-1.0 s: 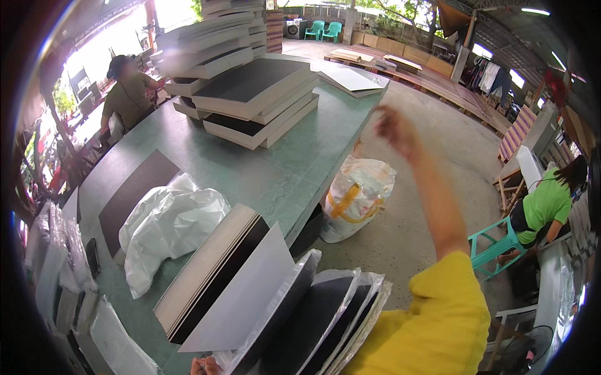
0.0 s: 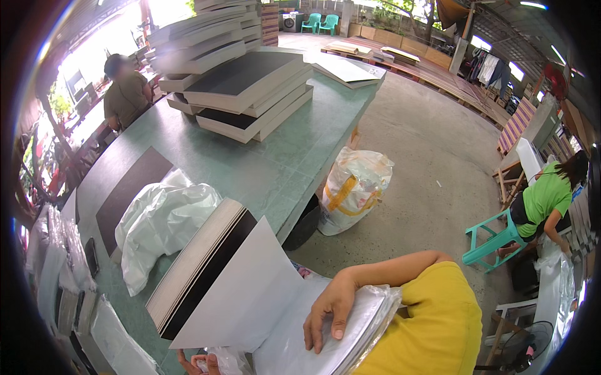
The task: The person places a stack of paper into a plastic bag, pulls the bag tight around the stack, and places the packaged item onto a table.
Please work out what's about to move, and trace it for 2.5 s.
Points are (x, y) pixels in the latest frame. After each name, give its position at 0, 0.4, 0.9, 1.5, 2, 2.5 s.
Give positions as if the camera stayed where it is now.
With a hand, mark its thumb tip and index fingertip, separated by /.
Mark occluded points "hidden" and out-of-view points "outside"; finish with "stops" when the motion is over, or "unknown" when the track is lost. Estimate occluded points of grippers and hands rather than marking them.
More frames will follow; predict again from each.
left hand: (205, 354)/(202, 355) (217, 358)/(213, 353) (221, 358)/(219, 354) (253, 364)/(248, 355) (286, 361)/(284, 348) (285, 358)/(281, 347)

